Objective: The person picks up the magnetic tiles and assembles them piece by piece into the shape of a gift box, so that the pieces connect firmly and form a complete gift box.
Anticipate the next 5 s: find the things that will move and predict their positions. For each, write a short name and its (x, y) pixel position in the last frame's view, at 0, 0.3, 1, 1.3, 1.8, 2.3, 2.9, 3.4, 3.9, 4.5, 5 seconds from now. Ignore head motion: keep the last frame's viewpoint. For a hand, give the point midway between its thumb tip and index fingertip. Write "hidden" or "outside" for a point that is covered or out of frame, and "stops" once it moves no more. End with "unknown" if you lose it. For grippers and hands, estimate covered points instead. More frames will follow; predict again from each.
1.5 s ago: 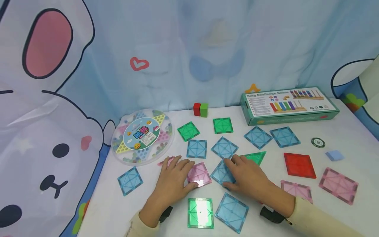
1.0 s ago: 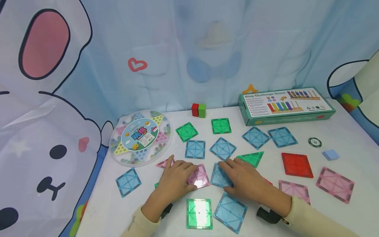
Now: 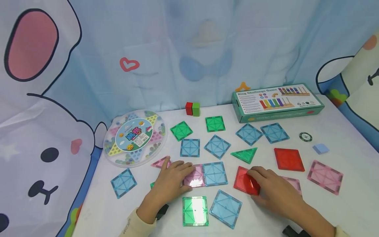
red square magnetic tile: (247, 181) (241, 175) (236, 172) (235, 172) (236, 173) (236, 173) (237, 176) stops
green square magnetic tile: hidden hidden (164, 190) (164, 191) (165, 190) (169, 180) stops
blue square magnetic tile: (217, 146) (217, 146) (217, 146) (217, 146) (217, 146) (217, 146) (217, 146) (214, 147) (211, 157) hidden hidden
blue square magnetic tile: (190, 147) (190, 147) (190, 147) (190, 147) (190, 147) (190, 147) (190, 147) (190, 147) (190, 147) (189, 148) (190, 159)
pink triangular magnetic tile: (161, 163) (161, 163) (161, 163) (161, 163) (165, 157) stops
left hand: (199, 178) (199, 178) (171, 190) (174, 191) (179, 182) (179, 180) (185, 181) stops
right hand: (254, 187) (246, 179) (242, 176) (242, 175) (242, 176) (241, 176) (240, 177) (219, 150) (215, 160) (195, 149) (196, 161)

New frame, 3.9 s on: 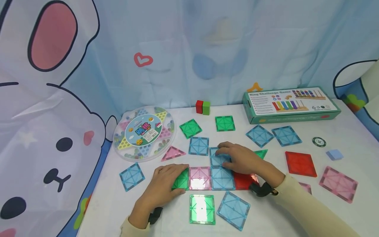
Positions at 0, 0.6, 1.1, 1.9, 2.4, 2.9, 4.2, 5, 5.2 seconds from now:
blue square magnetic tile: (199, 146) (198, 146) (198, 158) (203, 161) stops
blue square magnetic tile: (233, 211) (233, 211) (233, 211) (231, 215) (226, 204) stops
green triangular magnetic tile: (260, 154) (260, 154) (260, 154) (260, 154) (260, 154) (254, 158) (339, 230) (343, 231) (343, 231)
pink square magnetic tile: (304, 189) (304, 189) (304, 189) (304, 189) (304, 189) (304, 189) (304, 189) (258, 211) (252, 207)
right hand: (224, 159) (204, 148) (204, 160) (230, 225) (222, 217) (257, 164) (326, 222) (253, 221) (245, 218)

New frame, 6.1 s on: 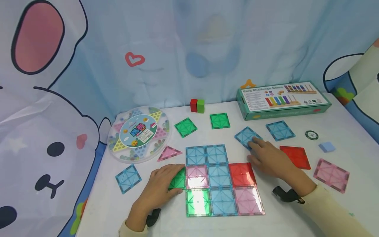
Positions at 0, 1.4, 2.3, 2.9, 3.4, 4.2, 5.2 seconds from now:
pink square magnetic tile: (197, 176) (197, 176) (197, 176) (197, 176) (197, 176) (197, 176) (213, 177)
blue square magnetic tile: (219, 176) (234, 189) (236, 192) (236, 192) (236, 192) (236, 192) (234, 176)
red square magnetic tile: (242, 174) (256, 187) (258, 191) (258, 191) (258, 191) (258, 191) (257, 176)
green square magnetic tile: (176, 178) (188, 194) (188, 194) (188, 194) (188, 194) (188, 194) (189, 178)
blue square magnetic tile: (216, 154) (230, 165) (231, 168) (231, 168) (231, 168) (231, 168) (230, 155)
blue square magnetic tile: (196, 155) (196, 155) (196, 155) (196, 155) (196, 155) (196, 155) (212, 157)
blue square magnetic tile: (223, 201) (240, 218) (242, 222) (242, 222) (242, 222) (242, 222) (239, 203)
green square magnetic tile: (198, 202) (198, 202) (198, 202) (198, 202) (198, 202) (198, 202) (214, 203)
pink square magnetic tile: (249, 201) (265, 219) (268, 223) (268, 223) (268, 223) (268, 223) (265, 204)
blue square magnetic tile: (248, 138) (252, 163) (254, 166) (254, 166) (254, 166) (254, 166) (252, 153)
blue square magnetic tile: (128, 178) (128, 178) (169, 172) (188, 171) (187, 171) (187, 171) (189, 157)
green square magnetic tile: (186, 127) (186, 127) (186, 127) (186, 127) (189, 127) (192, 225) (194, 205)
left hand: (189, 178) (177, 180) (178, 173) (199, 164) (196, 127) (201, 230) (196, 187)
right hand: (254, 152) (244, 195) (248, 199) (248, 198) unknown

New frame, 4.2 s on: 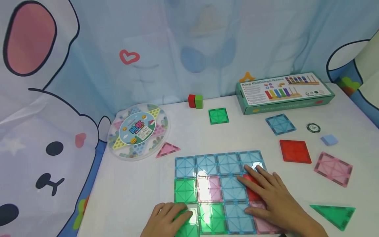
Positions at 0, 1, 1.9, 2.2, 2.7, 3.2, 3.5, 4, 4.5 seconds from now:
pink square magnetic tile: (209, 189) (209, 174) stops
blue square magnetic tile: (233, 188) (232, 172) stops
red square magnetic tile: (255, 187) (254, 171) stops
green square magnetic tile: (185, 190) (187, 174) stops
blue square magnetic tile: (229, 163) (228, 151) stops
blue square magnetic tile: (207, 165) (207, 152) stops
blue square magnetic tile: (239, 218) (237, 199) stops
green square magnetic tile: (212, 219) (212, 199) (212, 203) stops
pink square magnetic tile: (265, 219) (263, 199) stops
blue square magnetic tile: (252, 161) (250, 148) stops
blue square magnetic tile: (185, 167) (187, 154) stops
green square magnetic tile: (186, 222) (186, 203) (181, 196) stops
pink triangular magnetic tile: (168, 149) (168, 149) (132, 176) (132, 181) stops
left hand: (197, 226) (194, 183) (154, 189) (213, 190) (249, 181) stops
right hand: (247, 194) (246, 178) (245, 177) (255, 158) (257, 148) (256, 147) stops

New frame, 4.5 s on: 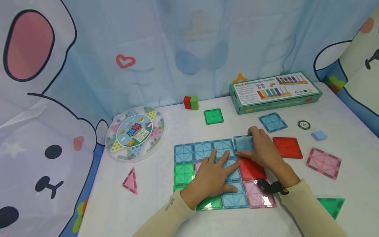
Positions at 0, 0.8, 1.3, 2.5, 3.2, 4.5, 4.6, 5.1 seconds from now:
blue square magnetic tile: (245, 144) (246, 145) (245, 145) (246, 145) (250, 141) outside stops
right hand: (248, 144) (249, 144) (249, 143) (249, 143) (257, 135) (254, 213) (237, 202) (206, 171)

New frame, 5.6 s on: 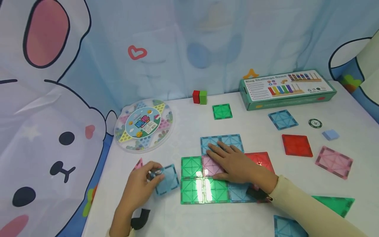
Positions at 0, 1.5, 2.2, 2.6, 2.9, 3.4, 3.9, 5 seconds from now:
pink square magnetic tile: (213, 165) (213, 165) (213, 165) (213, 165) (213, 165) (214, 163) (211, 154) (211, 154)
blue square magnetic tile: (236, 164) (236, 164) (236, 164) (236, 164) (236, 164) (235, 162) (232, 153) (232, 153)
red square magnetic tile: (259, 163) (259, 163) (259, 163) (259, 163) (259, 163) (258, 162) (254, 152) (254, 152)
green square magnetic tile: (192, 167) (192, 167) (192, 167) (192, 167) (192, 167) (192, 165) (190, 156) (190, 156)
blue square magnetic tile: (232, 143) (232, 143) (232, 143) (232, 143) (232, 143) (231, 142) (228, 134) (228, 134)
blue square magnetic tile: (210, 145) (210, 145) (210, 145) (210, 145) (210, 145) (210, 143) (208, 136) (208, 136)
blue square magnetic tile: (240, 191) (240, 191) (240, 191) (240, 191) (240, 191) (240, 187) (237, 175) (237, 175)
green square magnetic tile: (216, 190) (216, 190) (216, 190) (216, 190) (216, 190) (216, 188) (213, 177) (213, 177)
pink square magnetic tile: (268, 187) (268, 187) (268, 187) (268, 187) (268, 187) (266, 186) (261, 174) (261, 174)
blue square magnetic tile: (289, 228) (289, 228) (289, 228) (289, 228) (289, 228) (289, 228) (298, 225) (241, 192)
blue square magnetic tile: (166, 180) (151, 207) (151, 207) (151, 207) (151, 207) (151, 207) (151, 207) (158, 208)
green square magnetic tile: (192, 190) (193, 189) (193, 189) (193, 189) (193, 188) (194, 188) (193, 178) (191, 178)
left hand: (169, 172) (200, 194) (199, 197) (199, 195) (201, 197) (212, 193) (203, 183) (171, 195)

